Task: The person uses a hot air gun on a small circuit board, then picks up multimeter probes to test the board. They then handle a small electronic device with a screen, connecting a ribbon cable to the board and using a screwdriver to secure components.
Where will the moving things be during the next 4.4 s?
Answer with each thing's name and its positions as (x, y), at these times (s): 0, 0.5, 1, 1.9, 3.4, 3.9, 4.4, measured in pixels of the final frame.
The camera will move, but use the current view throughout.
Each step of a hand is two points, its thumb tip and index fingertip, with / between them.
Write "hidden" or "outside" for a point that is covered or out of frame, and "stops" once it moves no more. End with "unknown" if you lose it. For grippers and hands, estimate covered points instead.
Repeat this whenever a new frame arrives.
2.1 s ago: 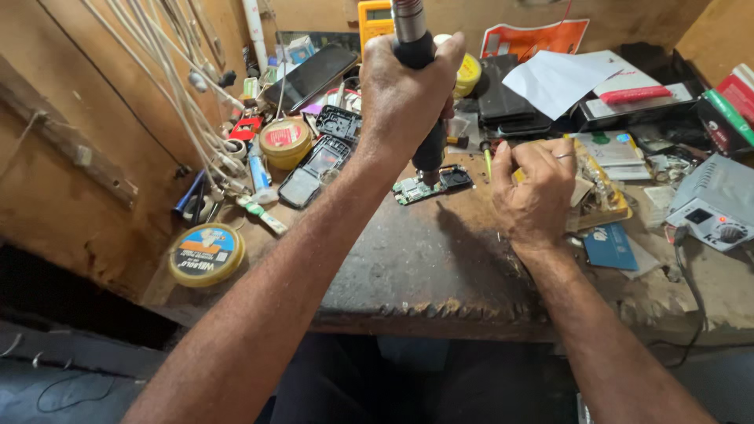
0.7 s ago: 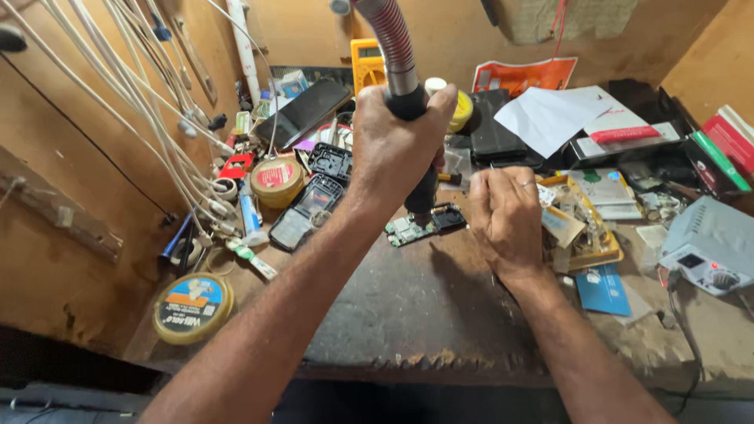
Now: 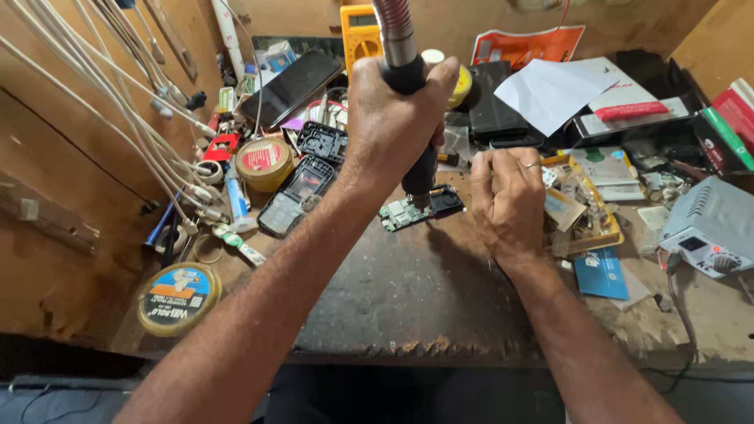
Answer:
hot air gun with red hose: (411, 134) (406, 123) (408, 129) (408, 134) (413, 140) (379, 126) (403, 131)
left hand: (454, 62)/(448, 100) (444, 44)/(438, 94) (443, 51)/(434, 102) (447, 59)/(439, 105) (450, 61)/(444, 102) (406, 41)/(400, 85) (435, 89)/(433, 105)
right hand: (478, 157)/(482, 163) (480, 156)/(485, 161) (483, 154)/(486, 161) (481, 154)/(484, 159) (491, 152)/(494, 160) (492, 155)/(492, 161) (491, 200)/(455, 213)

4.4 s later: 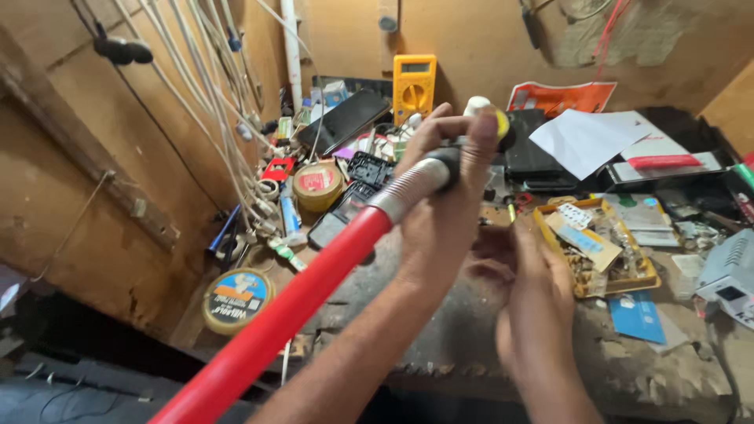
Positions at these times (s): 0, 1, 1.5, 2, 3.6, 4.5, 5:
hot air gun with red hose: (457, 157) (473, 174) (50, 262) hidden outside hidden hidden
thin metal tweezers: hidden hidden hidden (120, 212) (325, 202) (393, 176) (480, 66)
left hand: (490, 125)/(482, 137) (419, 355)/(414, 322) outside/(77, 376) unknown
right hand: (525, 223)/(490, 232) (477, 181)/(456, 190) outside/(63, 388) (136, 213)/(160, 176) (336, 202)/(336, 183) (408, 191)/(411, 180) (472, 96)/(515, 50)

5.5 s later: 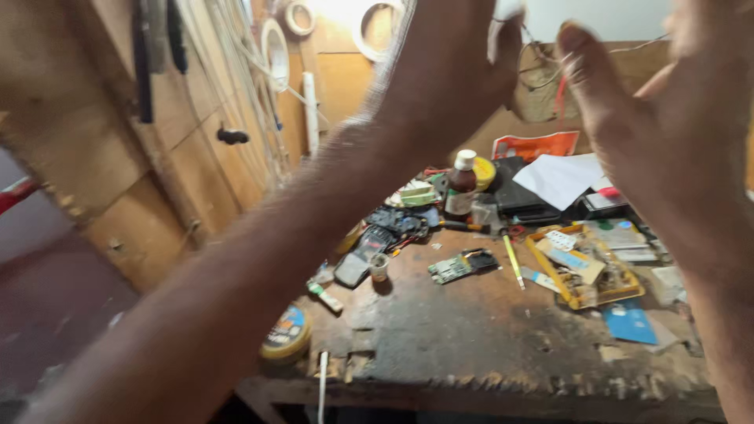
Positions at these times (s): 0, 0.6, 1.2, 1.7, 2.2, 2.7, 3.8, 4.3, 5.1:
small green circuit board: (463, 266) (466, 249) (469, 233) (459, 246) (454, 252) stops
left hand: (519, 19)/outside (499, 214)/(509, 187) (474, 259)/(461, 227) (450, 274)/(442, 236) (447, 279)/(433, 231) (444, 275)/(424, 232) (443, 275)/(423, 237) stops
right hand: (578, 68)/outside (509, 205)/(505, 177) (493, 238)/(498, 230) (498, 244)/(502, 241) (497, 252)/(502, 249) (497, 252)/(503, 247) (502, 254)/(507, 250) (498, 258)/(505, 253) (488, 258)/(491, 251)

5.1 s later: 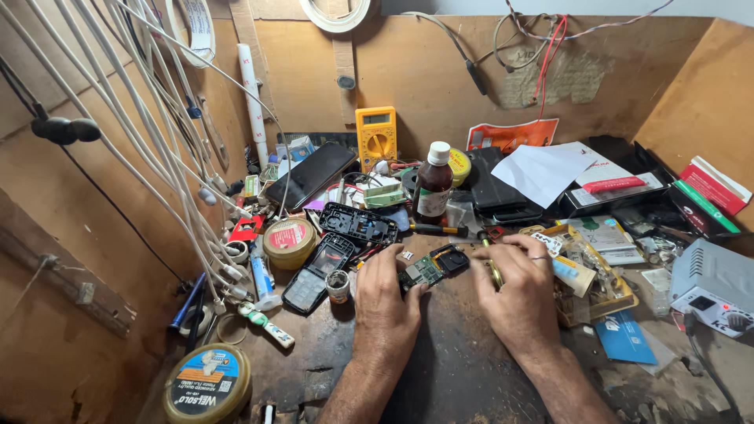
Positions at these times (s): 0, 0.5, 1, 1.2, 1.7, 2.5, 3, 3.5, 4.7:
pale green tube: (383, 197) (383, 197) (383, 197) (383, 197) (383, 197) (383, 197) (393, 193) (381, 173) (377, 207)
left hand: (420, 289)/(399, 247) (420, 289)/(399, 248) (421, 291)/(399, 249) (417, 291)/(400, 250) (425, 287)/(401, 249) (366, 193)/(369, 188) (373, 203)/(378, 189) (368, 177)/(370, 167) (347, 191)/(339, 182)
right hand: (473, 267)/(477, 259) (462, 271)/(461, 261) (472, 265)/(474, 257) (470, 265)/(472, 257) (465, 269)/(466, 260) (467, 265)/(470, 255) (470, 262)/(474, 253) stops

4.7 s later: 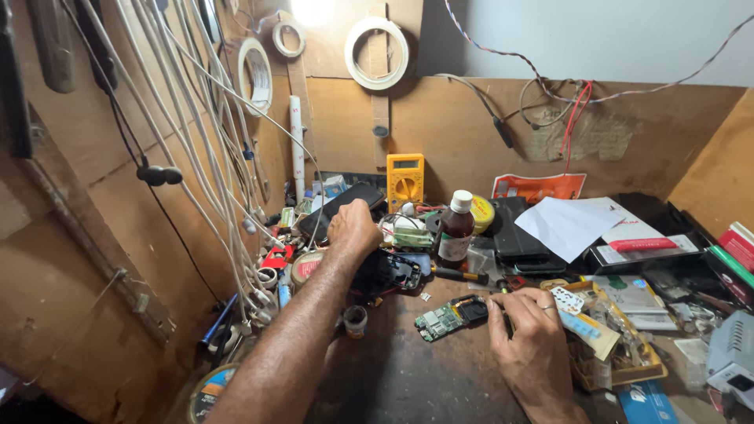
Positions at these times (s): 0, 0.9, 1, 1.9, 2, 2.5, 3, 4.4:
red multimeter probe: hidden (343, 261) (343, 261) (392, 264) (398, 264) (427, 266) (458, 265) (458, 275)
black multimeter probe: hidden (441, 267) (446, 271) (468, 288) (468, 288) (470, 288) (478, 283) (477, 286)
pale green tube: (409, 238) (409, 238) (409, 238) (409, 238) (409, 238) hidden hidden (384, 223)
left hand: (372, 227)/(365, 218) (433, 254)/(431, 257) (445, 278)/(439, 272) (346, 236)/(333, 219) (348, 236)/(331, 219) (429, 244)/(419, 246) (449, 262)/(448, 263) (368, 215)/(370, 217)
right hand: (488, 304)/(494, 299) (456, 302)/(454, 295) (448, 296)/(437, 297) (468, 302)/(471, 299) (469, 302)/(472, 298) (468, 303)/(469, 296) (474, 295)/(480, 285) (471, 299)/(476, 296)

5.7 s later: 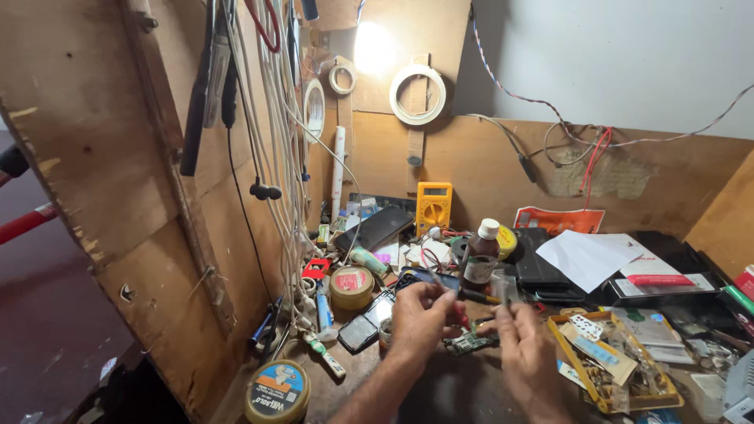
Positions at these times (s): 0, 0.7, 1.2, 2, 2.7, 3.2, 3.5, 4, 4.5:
red multimeter probe: (454, 306) (440, 293) (441, 297) (444, 303) (433, 309) stops
black multimeter probe: (507, 300) (526, 306) (519, 299) (517, 303) (522, 320) (510, 321) (512, 321) (525, 320) (527, 322)
left hand: (453, 294)/(455, 297) (444, 311)/(441, 312) (444, 311)/(438, 314) (449, 313)/(445, 319) (448, 319)/(445, 312) (453, 326)/(447, 315) stops
right hand: (501, 309)/(493, 315) (514, 319)/(515, 311) (515, 313)/(520, 311) (509, 313)/(514, 317) (504, 323)/(505, 322) (495, 333)/(498, 324) (495, 333)/(500, 325) (509, 323)/(513, 318) (510, 328)/(512, 320)

